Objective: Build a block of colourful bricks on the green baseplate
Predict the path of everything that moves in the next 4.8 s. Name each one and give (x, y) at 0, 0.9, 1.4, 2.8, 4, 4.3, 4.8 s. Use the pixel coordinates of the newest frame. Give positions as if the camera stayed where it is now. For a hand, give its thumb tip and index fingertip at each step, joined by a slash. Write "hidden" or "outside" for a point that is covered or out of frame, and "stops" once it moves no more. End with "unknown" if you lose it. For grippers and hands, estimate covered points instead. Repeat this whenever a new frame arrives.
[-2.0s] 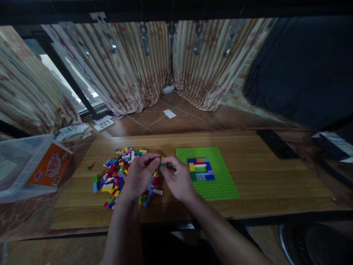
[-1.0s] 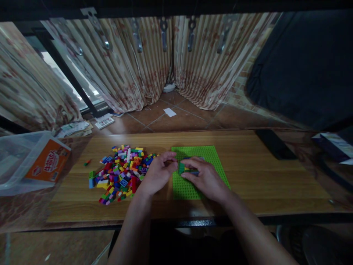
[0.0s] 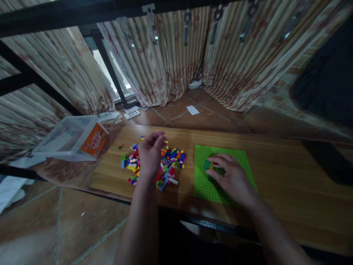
dark green brick: (207, 165) hidden hidden (176, 170) stops
long light blue brick: (164, 184) (164, 184) (166, 179) (219, 170) (222, 173) stops
left hand: (166, 137)/(165, 135) (140, 139)/(140, 138) (141, 139)/(141, 138) (210, 166)/(214, 169) (216, 170)/(216, 174) (216, 170)/(216, 174) (212, 170)/(214, 166)
right hand: (208, 170)/(205, 162) (167, 187)/(162, 182) (166, 182)/(165, 180) (226, 171)/(224, 172) (228, 172)/(225, 172) stops

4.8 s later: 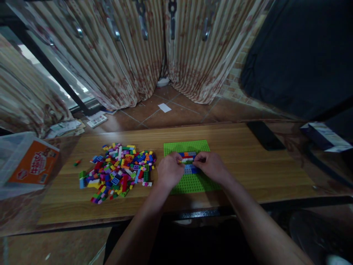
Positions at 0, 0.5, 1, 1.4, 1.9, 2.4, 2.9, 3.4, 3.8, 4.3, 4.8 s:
long white brick: (120, 152) (120, 152) (120, 152) (121, 152) (121, 151) (121, 151) (179, 158) (185, 159) stops
left hand: (181, 165)/(182, 161) (181, 166)/(180, 162) (171, 157)/(174, 158) (117, 150)/(120, 150) (120, 154)/(119, 155) (120, 154)/(118, 155) (175, 162)/(178, 162) (180, 162)/(183, 162) (176, 160)/(179, 160) stops
right hand: (195, 163)/(194, 164) (194, 161)/(195, 164) (194, 155)/(192, 157) (189, 161)/(188, 164) (187, 157)/(187, 159) (187, 156)/(186, 158) (189, 155)/(185, 152) (191, 158)/(187, 161) stops

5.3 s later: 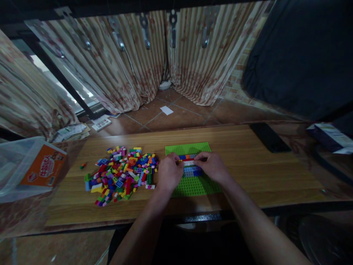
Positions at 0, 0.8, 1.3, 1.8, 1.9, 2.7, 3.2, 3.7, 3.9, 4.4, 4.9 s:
long red brick: (129, 185) (129, 185) (129, 185) (129, 185) (129, 185) (129, 185) (128, 183) (129, 182) (129, 182) (147, 166) (166, 165)
left hand: (180, 163)/(180, 162) (176, 161)/(182, 163) (168, 153)/(174, 155) (175, 155)/(180, 158) (172, 156)/(177, 158) (104, 150)/(109, 153) (102, 151)/(107, 156) (109, 151)/(112, 155) (115, 153)/(116, 153) (142, 158)/(145, 162) (163, 167)/(166, 168)
right hand: (195, 161)/(194, 162) (201, 151)/(199, 153) (200, 152)/(198, 151) (181, 160)/(181, 161) (181, 160)/(181, 162) (137, 190)/(123, 191) (130, 191)/(120, 188) (131, 188)/(124, 188) (131, 185)/(125, 183) (151, 170)/(148, 167) (167, 167)/(164, 167)

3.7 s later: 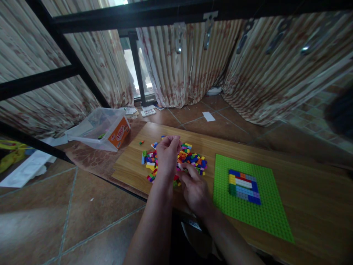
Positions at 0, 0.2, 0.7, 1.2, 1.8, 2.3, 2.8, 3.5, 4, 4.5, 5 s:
long red brick: (179, 171) (182, 171) (204, 164) (225, 172) (244, 176) (241, 179) (242, 179) (241, 179) (240, 181) stops
left hand: (180, 137)/(180, 141) (184, 141)/(183, 141) (205, 155)/(205, 159) (225, 173)/(226, 175) (234, 175)/(234, 178) (234, 177)/(233, 181) (234, 176)/(231, 179) stops
right hand: (181, 177)/(174, 173) (185, 174)/(179, 170) (210, 170)/(205, 166) (228, 175)/(222, 172) (254, 180)/(248, 178) (250, 185)/(244, 184) (252, 184)/(246, 183) (252, 186)/(245, 179) (252, 186)/(246, 180) stops

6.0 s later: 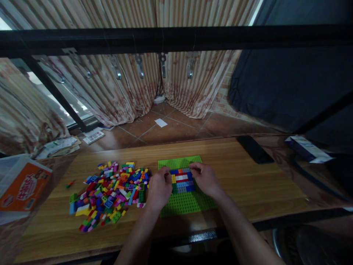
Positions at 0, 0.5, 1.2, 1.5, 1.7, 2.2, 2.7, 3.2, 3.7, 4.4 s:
left hand: (169, 175)/(171, 170) (169, 176)/(172, 171) (171, 179)/(173, 171) (172, 179)/(173, 171) (172, 180)/(173, 171) (174, 179)/(173, 171) (190, 191)/(186, 172) (196, 197)/(186, 172) (199, 196)/(185, 171) (202, 196)/(187, 172)

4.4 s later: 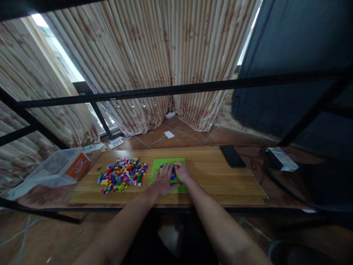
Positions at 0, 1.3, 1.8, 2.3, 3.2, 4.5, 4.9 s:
right hand: (176, 167)/(172, 165) (177, 167)/(174, 166) (176, 167)/(175, 166) (176, 168)/(174, 168) (176, 169)/(174, 170) (169, 168)/(176, 167) (169, 168)/(174, 168)

